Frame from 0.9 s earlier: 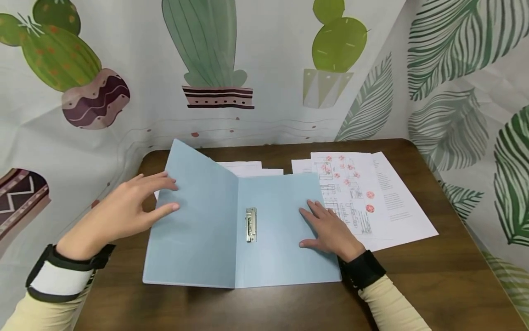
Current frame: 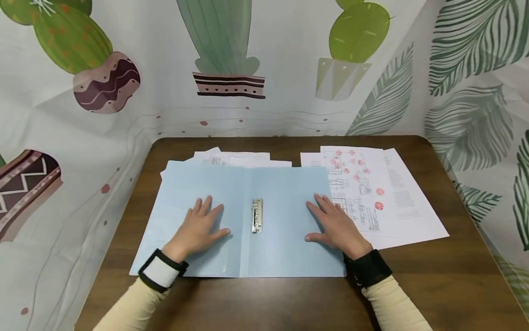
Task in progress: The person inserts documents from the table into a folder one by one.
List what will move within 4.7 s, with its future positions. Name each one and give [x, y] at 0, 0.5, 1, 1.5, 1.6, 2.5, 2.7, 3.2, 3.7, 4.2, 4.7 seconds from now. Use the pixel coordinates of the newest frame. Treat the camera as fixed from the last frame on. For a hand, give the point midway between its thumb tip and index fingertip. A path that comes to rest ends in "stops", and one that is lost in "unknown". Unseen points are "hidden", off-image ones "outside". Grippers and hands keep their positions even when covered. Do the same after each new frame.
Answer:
left hand: [221, 218] [243, 226] [245, 227] [245, 220] [244, 219] [249, 221] [251, 222] [251, 222] [250, 223] [249, 210] [251, 191]

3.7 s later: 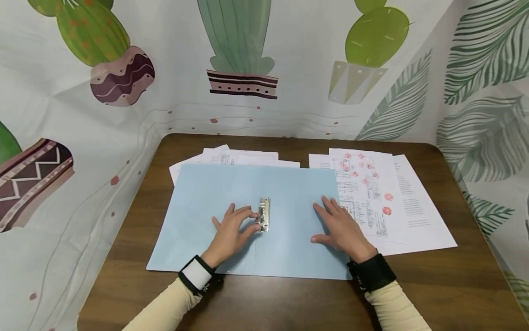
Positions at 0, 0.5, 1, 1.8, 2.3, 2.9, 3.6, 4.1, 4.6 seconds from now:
left hand: [256, 223] [256, 210] [258, 191] [260, 190] [256, 203] [252, 225] unknown

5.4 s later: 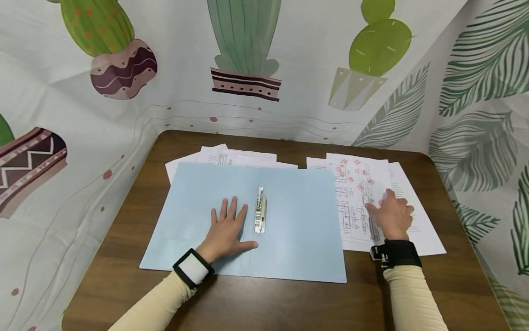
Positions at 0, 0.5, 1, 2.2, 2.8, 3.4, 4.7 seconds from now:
technical drawing sheet with red stamps: [361, 200] [359, 200] [359, 199] [405, 169] [363, 183] [316, 203] [299, 213]
right hand: [374, 197] [387, 196] [385, 199] [450, 169] [398, 183] [344, 198] [325, 209]

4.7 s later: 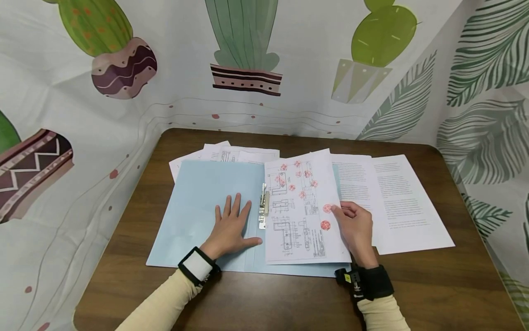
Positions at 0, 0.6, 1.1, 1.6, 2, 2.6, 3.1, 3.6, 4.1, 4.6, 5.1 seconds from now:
right hand: [329, 205] [328, 209] [329, 211] [330, 208] [328, 210] [328, 211] [327, 212] [327, 212] [327, 212] [329, 209] [359, 190]

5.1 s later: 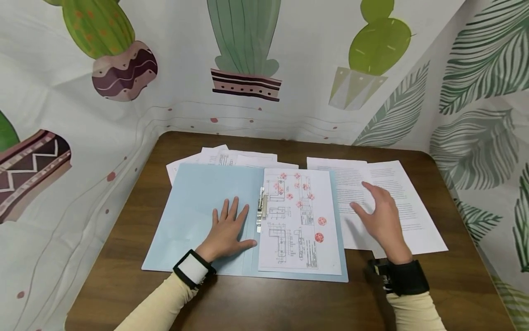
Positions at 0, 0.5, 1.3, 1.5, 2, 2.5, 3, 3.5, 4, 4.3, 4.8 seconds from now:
right hand: [355, 194] [391, 184] [410, 185] [411, 188] [412, 195] [409, 196] [408, 197] [409, 194] [416, 197] stops

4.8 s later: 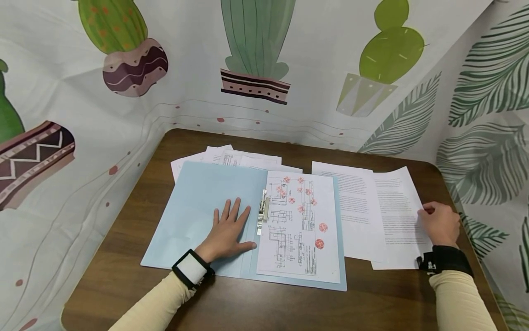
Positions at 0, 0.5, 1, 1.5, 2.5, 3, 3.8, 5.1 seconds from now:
printed text sheet: [398, 217] [404, 215] [422, 206] [444, 193] [432, 181] [376, 190] [339, 207] [302, 221]
right hand: [420, 210] [428, 205] [456, 190] [491, 182] [482, 178] [415, 186] [370, 201] [333, 214]

